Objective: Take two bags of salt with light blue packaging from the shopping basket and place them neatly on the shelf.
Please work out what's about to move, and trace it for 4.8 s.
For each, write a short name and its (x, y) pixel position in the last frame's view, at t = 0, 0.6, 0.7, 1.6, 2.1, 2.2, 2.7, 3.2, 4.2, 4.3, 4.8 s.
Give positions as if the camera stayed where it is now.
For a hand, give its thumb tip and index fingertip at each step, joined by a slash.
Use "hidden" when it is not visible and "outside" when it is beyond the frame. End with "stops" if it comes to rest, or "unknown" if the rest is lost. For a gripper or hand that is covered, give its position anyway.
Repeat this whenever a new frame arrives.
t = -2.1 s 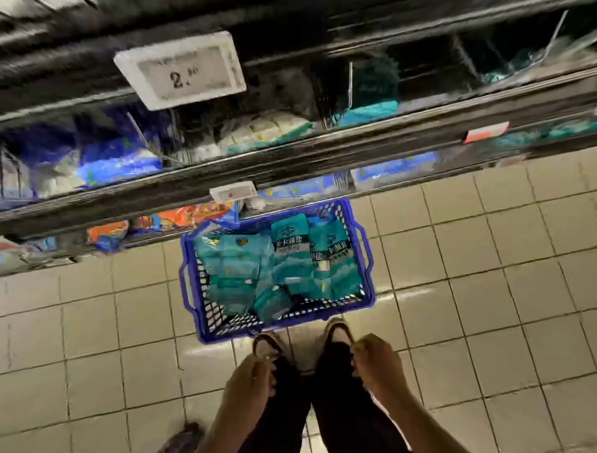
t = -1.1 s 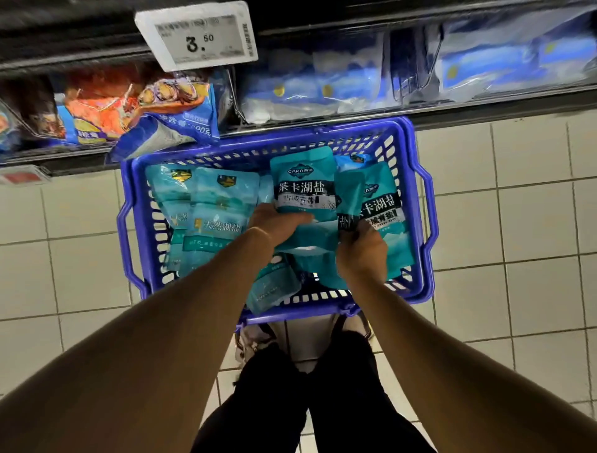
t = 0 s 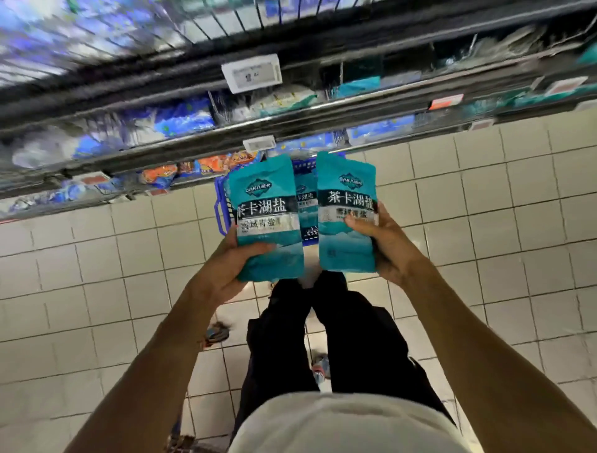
teal salt bag with black band: (267, 219) (322, 224) (350, 214) outside outside outside outside outside hidden hidden hidden
teal salt bag with black band: (347, 214) (530, 287) (574, 315) outside outside outside outside outside hidden hidden hidden
left hand: (275, 251)/(272, 222) (324, 237)/(327, 221) (354, 217)/(356, 208) outside outside outside outside outside unknown
right hand: (345, 223)/(348, 205) (489, 293)/(505, 263) (524, 309)/(545, 287) outside outside outside outside outside unknown

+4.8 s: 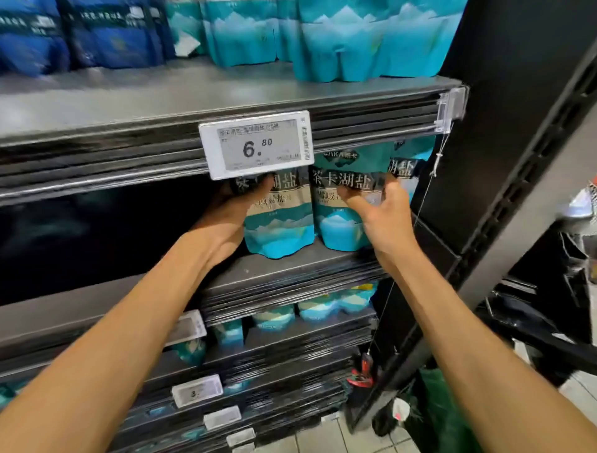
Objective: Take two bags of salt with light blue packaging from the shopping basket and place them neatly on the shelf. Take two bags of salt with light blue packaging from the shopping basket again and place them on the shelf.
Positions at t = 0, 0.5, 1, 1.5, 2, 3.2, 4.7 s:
teal salt bag with black band: (278, 205) (299, 204) (311, 200) (318, 201) (318, 201) hidden hidden
teal salt bag with black band: (347, 196) (359, 195) (365, 190) (358, 190) hidden hidden hidden
left hand: (276, 183)/(271, 172) (305, 201)/(304, 180) (320, 204)/(306, 175) (213, 237)/(214, 235) outside unknown
right hand: (341, 193)/(355, 184) (351, 221)/(375, 216) (358, 220)/(381, 202) (318, 266)/(316, 276) (223, 435)/(220, 450) outside outside

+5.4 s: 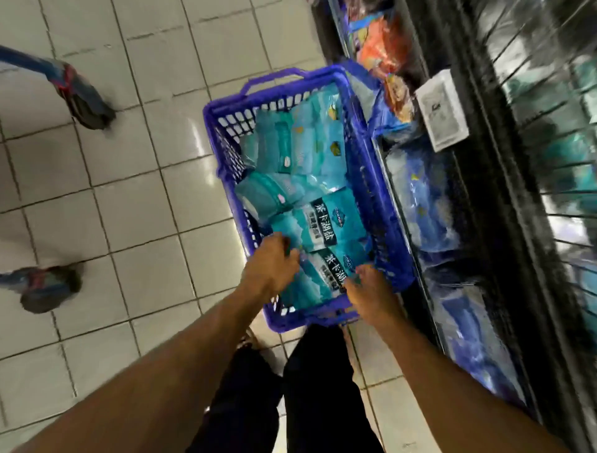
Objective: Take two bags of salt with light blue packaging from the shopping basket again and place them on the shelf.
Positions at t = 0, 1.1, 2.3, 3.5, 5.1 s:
teal salt bag with black band: (315, 225) (297, 245) hidden hidden hidden
teal salt bag with black band: (325, 273) (324, 293) hidden hidden hidden
left hand: (293, 252)/(289, 251) (288, 276)/(293, 266) unknown
right hand: (345, 282)/(349, 280) (352, 275)/(344, 258) unknown

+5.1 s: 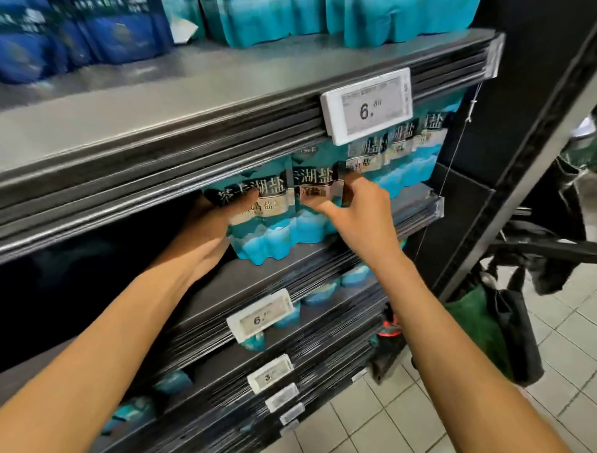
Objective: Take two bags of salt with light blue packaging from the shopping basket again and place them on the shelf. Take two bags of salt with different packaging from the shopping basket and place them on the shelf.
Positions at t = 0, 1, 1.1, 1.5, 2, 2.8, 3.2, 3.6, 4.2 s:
teal salt bag with black band: (258, 209) (275, 205) (275, 205) (275, 205) hidden hidden hidden hidden hidden
teal salt bag with black band: (317, 191) (331, 184) (331, 184) (331, 184) hidden hidden hidden hidden hidden
left hand: (257, 188)/(246, 183) (235, 234)/(227, 211) (216, 254)/(213, 241) (157, 414)/(176, 411) outside outside outside outside outside
right hand: (309, 198)/(331, 199) (341, 222)/(339, 229) (326, 241)/(324, 250) (255, 355)/(249, 370) outside outside outside outside outside

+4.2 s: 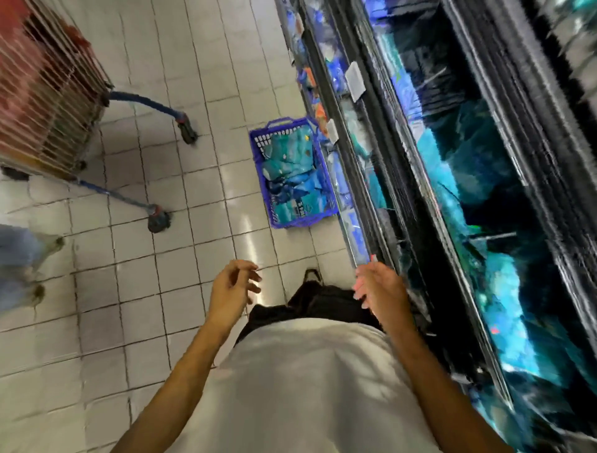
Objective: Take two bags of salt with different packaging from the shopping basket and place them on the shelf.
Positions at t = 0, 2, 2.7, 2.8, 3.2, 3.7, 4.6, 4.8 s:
teal salt bag with black band: (300, 207) (286, 215) (269, 173) (266, 166) (283, 130) (307, 164) outside outside
pale blue salt bag with gold logo: (289, 171) (285, 177) (261, 158) (255, 154) (226, 130) (273, 131) outside outside
left hand: (244, 269)/(256, 270) (284, 181)/(282, 179) (274, 177)/(275, 181) (271, 170)/(269, 172) (228, 136)/(231, 139) (256, 142)/(272, 128) outside outside
right hand: (361, 272)/(357, 279) (291, 206)/(297, 213) (267, 166)/(280, 171) (265, 162)/(270, 168) (277, 130)/(282, 138) (301, 162)/(320, 161) outside outside

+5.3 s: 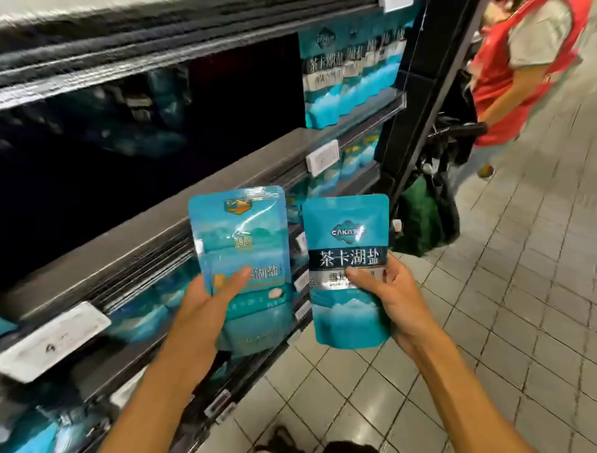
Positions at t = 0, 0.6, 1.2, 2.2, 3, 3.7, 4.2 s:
teal salt bag with black band: (348, 271) (308, 98) (313, 90) (308, 82) hidden hidden hidden
pale blue salt bag with gold logo: (244, 269) (266, 107) (278, 109) (257, 115) (40, 202) outside (11, 206)
left hand: (249, 273)/(248, 256) (260, 110)/(270, 118) (277, 103)/(269, 114) (255, 119)/(256, 122) (7, 230)/(1, 220) (2, 311)/outside (11, 275)/outside
right hand: (348, 275)/(350, 255) (295, 98)/(302, 84) (299, 100)/(319, 91) (300, 107)/(305, 115) (50, 219)/(55, 196) outside (3, 225)/outside

